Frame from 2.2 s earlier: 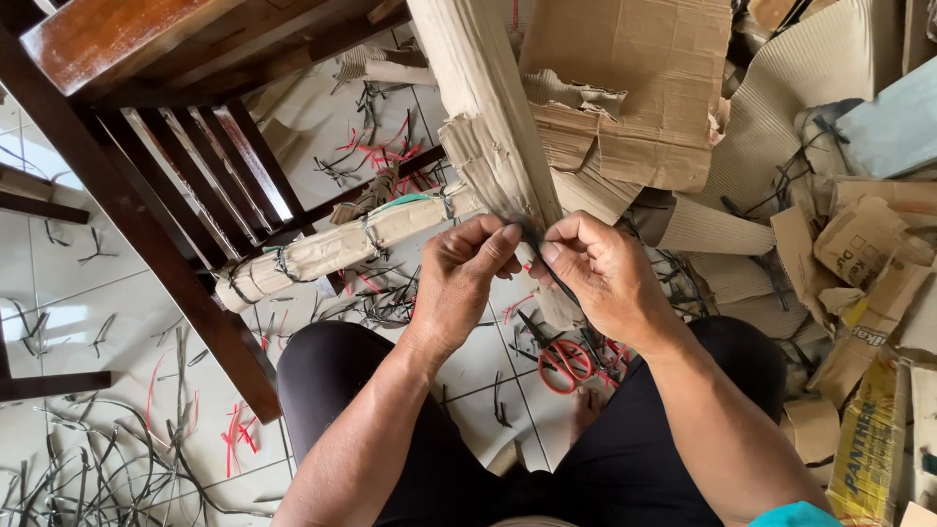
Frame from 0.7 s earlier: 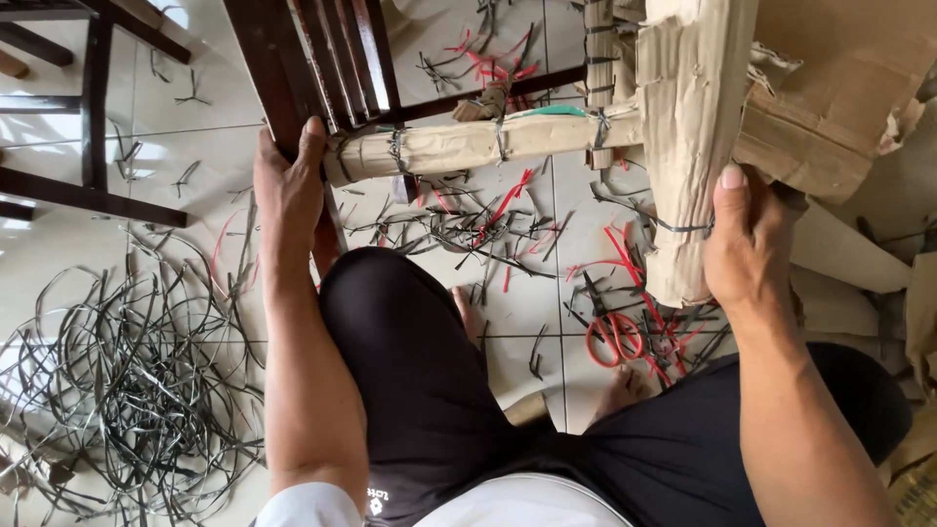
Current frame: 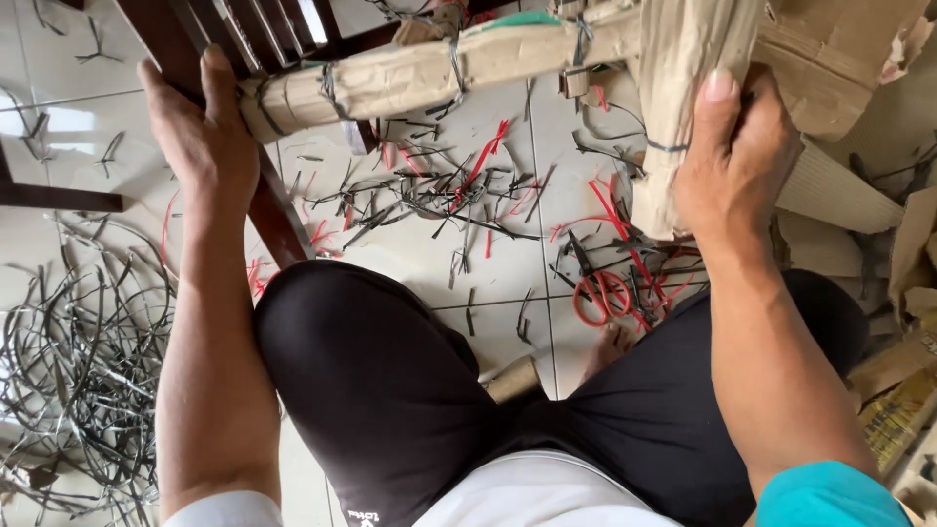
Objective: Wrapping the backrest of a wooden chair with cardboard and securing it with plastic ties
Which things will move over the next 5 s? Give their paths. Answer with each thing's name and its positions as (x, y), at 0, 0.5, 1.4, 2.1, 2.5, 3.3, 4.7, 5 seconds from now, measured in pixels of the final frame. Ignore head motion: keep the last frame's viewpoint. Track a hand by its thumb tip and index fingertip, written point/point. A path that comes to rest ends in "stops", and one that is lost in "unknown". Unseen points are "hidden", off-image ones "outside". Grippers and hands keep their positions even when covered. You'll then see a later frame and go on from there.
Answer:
wooden chair partly wrapped in cardboard: (432, 59) outside outside outside outside stops
black plastic tie: hidden (730, 21) (700, 20) (727, 3) (651, 119) (613, 105) (708, 72) (707, 73)
left hand: (216, 57)/(206, 73) (320, 48)/(316, 37) (650, 72)/(657, 66) (619, 91)/(629, 59) (619, 107)/(634, 101) (622, 106)/(630, 108) (678, 92)/(684, 81) (669, 89)/(678, 80)
right hand: (717, 84)/(706, 99) (703, 90)/(710, 71) (689, 71)/(670, 89) (716, 54)/(680, 88) (679, 126)/(686, 104) (686, 107)/(701, 97) (710, 107)/(710, 108) (701, 115)/(696, 117)

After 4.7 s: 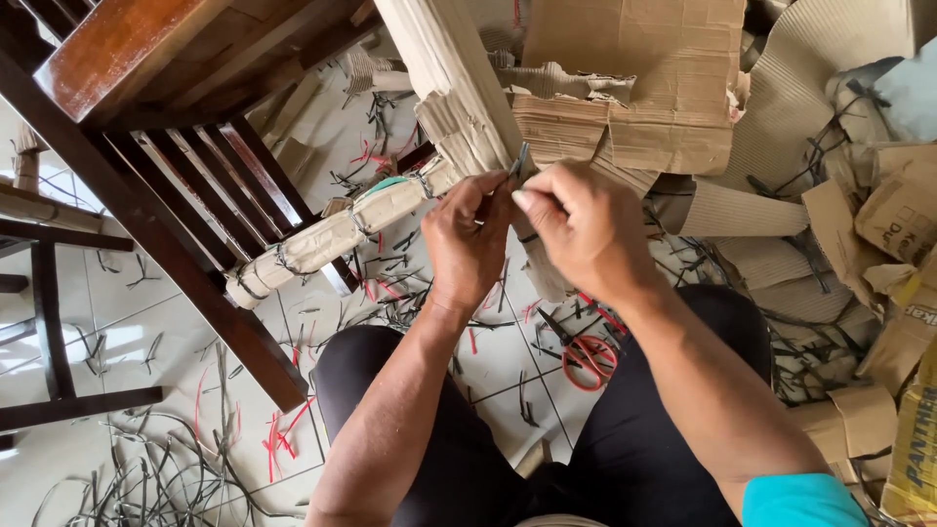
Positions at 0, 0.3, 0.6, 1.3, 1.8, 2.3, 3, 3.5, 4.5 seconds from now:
black plastic tie: (517, 168) (513, 170) (510, 170) (510, 178) (502, 181) (520, 196) (560, 175) (509, 218) (549, 202)
left hand: (508, 185)/(508, 178) (502, 185)/(506, 177) (497, 182)/(509, 190) (499, 188)/(509, 191) (484, 186)/(492, 187) (461, 180)/(468, 190) (452, 252)/(451, 237) (472, 245)/(468, 265) (491, 210)/(488, 220)
right hand: (524, 191)/(528, 190) (511, 200)/(512, 201) (542, 175)/(547, 164) (527, 181)/(519, 172) (512, 202)/(502, 181) (569, 143)/(572, 158) (613, 134)/(602, 141) (555, 161)/(548, 167) (560, 197)/(552, 215)

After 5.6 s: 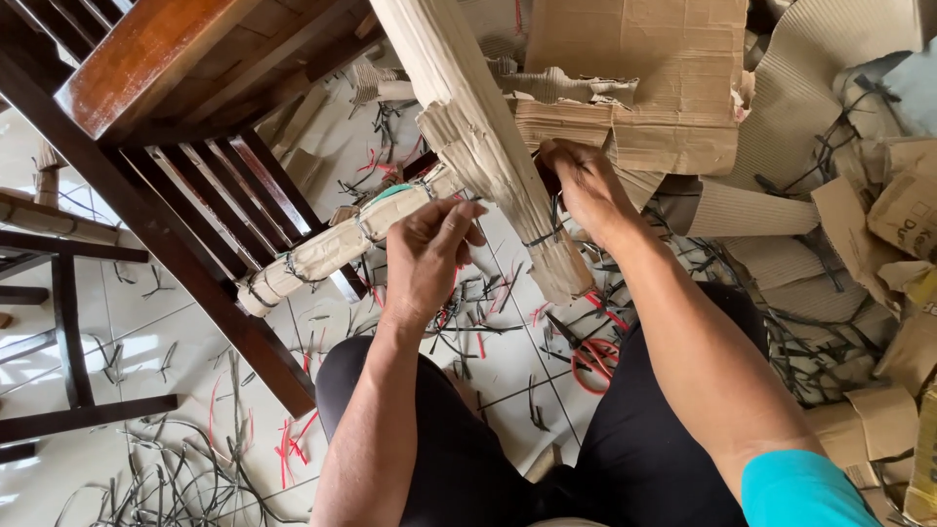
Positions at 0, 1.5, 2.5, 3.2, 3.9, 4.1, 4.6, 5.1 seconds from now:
black plastic tie: (550, 202) (541, 149) (582, 133) (542, 167) (560, 128) (563, 123) (547, 141) (527, 171)
left hand: (467, 206)/(482, 216) (542, 179)/(536, 169) (533, 178)/(536, 174) (525, 175)/(524, 172) (511, 180)/(486, 151) (517, 186)/(493, 155) (536, 195)/(526, 187) (506, 184)/(505, 191)
right hand: (544, 143)/(536, 169) (553, 162)/(554, 171) (666, 127)/(703, 103) (550, 168)/(546, 168) (541, 174)/(521, 179) (553, 173)/(527, 174) (537, 174)/(531, 181) (554, 145)/(563, 154)

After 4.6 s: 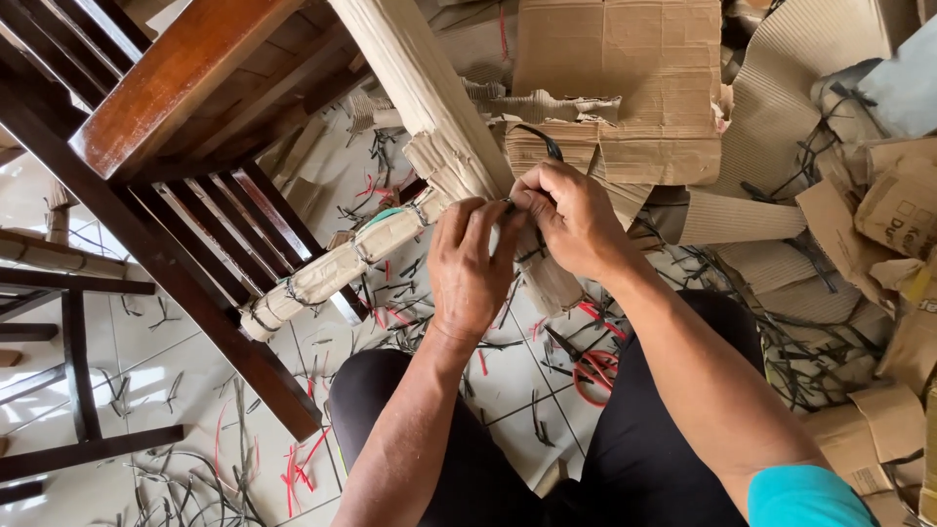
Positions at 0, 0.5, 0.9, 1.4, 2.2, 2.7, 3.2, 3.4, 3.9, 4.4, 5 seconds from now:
black plastic tie: (527, 161) (510, 189) (519, 194) (526, 189) (523, 204) (517, 201) (518, 203) (522, 204) (521, 199) stops
left hand: (519, 213)/(509, 205) (490, 203)/(488, 210) (504, 205)/(512, 202) (504, 197)/(505, 192) (508, 193)/(515, 188) (510, 205)/(506, 188) (516, 216)/(505, 182) (517, 214)/(512, 179) (520, 206)/(515, 176) (520, 196)/(519, 201) (511, 200)/(511, 197)
right hand: (520, 192)/(515, 199) (536, 164)/(545, 172) (527, 188)/(534, 209) (552, 165)/(552, 176) (533, 228)/(530, 227) (523, 219)/(525, 223) (515, 187)/(519, 187) (521, 182)/(522, 180) stops

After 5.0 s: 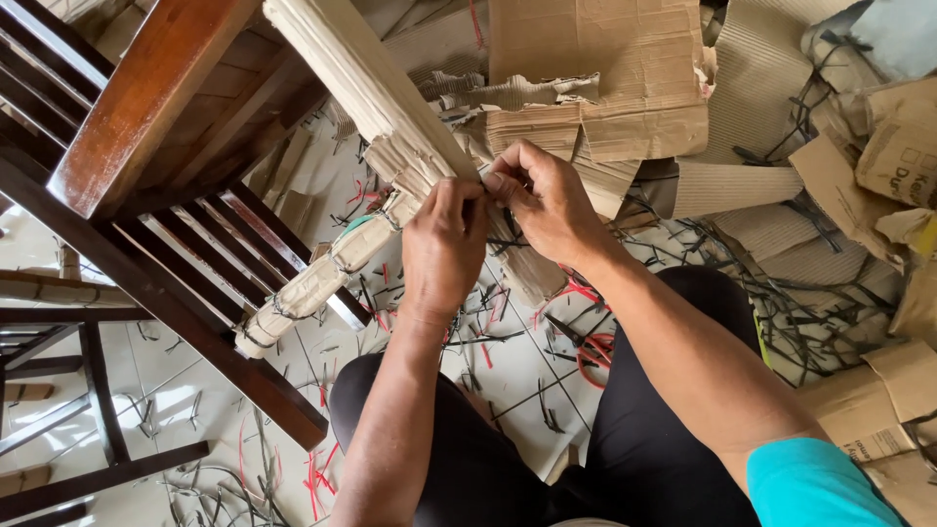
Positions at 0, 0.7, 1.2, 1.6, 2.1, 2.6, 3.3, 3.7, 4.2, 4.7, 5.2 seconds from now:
black plastic tie: (488, 193) (479, 184) (476, 190) (474, 190) (475, 193) (474, 192) (471, 200) (464, 203) (466, 204) (468, 207) (466, 229)
left hand: (479, 198)/(478, 195) (471, 196)/(442, 178) (475, 197)/(454, 182) (472, 193)/(457, 183) (476, 194)/(454, 182) (470, 196)/(465, 187) (476, 200)/(450, 192) (463, 218)/(446, 209) (476, 215)/(461, 236) (475, 228)/(473, 249) (461, 259)/(452, 262)
right hand: (486, 176)/(490, 183) (483, 189)/(487, 184) (485, 192)/(480, 183) (483, 193)/(478, 181) (482, 190)/(483, 183) (485, 180)/(483, 182) (473, 175)/(474, 179) (481, 162)/(485, 168) (472, 172)/(484, 175) (486, 160)/(491, 165) (532, 187)/(522, 183)

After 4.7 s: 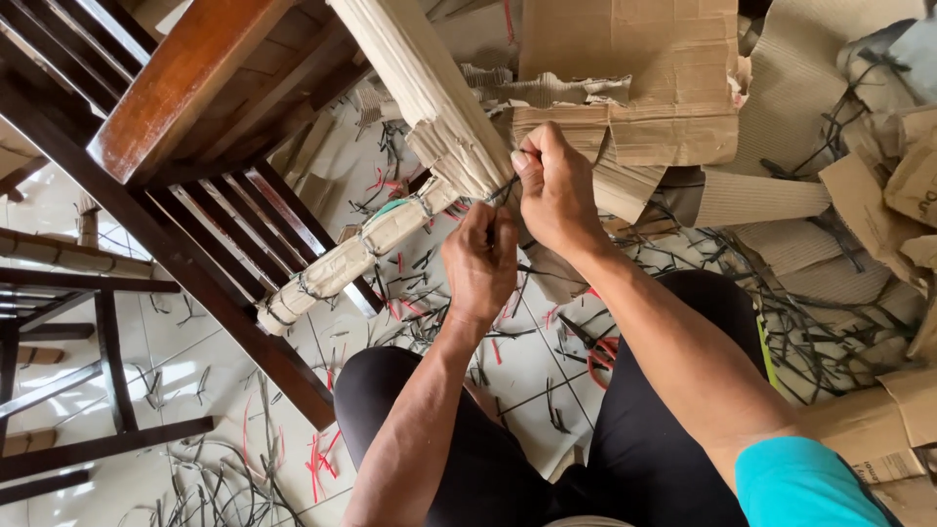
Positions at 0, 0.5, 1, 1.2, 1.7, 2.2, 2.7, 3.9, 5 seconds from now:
black plastic tie: (496, 195) (492, 218) (506, 248) (510, 250) (512, 256) (518, 251) (514, 241) (548, 247) (554, 260)
red-handled scissors: (599, 354) (599, 354) (599, 354) (599, 354) (589, 348) (607, 323) (605, 226) (537, 217) (547, 196)
left hand: (502, 216)/(498, 236) (484, 247)/(475, 249) (497, 235)/(492, 232) (501, 227)/(494, 222) (504, 226)/(509, 227) (509, 232)/(516, 236) (508, 231)/(521, 232) (525, 255)/(542, 241) (523, 269)/(540, 258)
right hand: (518, 150)/(523, 156) (560, 181)/(551, 177) (617, 259)/(617, 266) (624, 320)/(632, 324) (607, 355)/(598, 335) (622, 346)/(621, 315) (630, 238)/(635, 199) (571, 231)/(562, 196) (573, 214)/(568, 174)

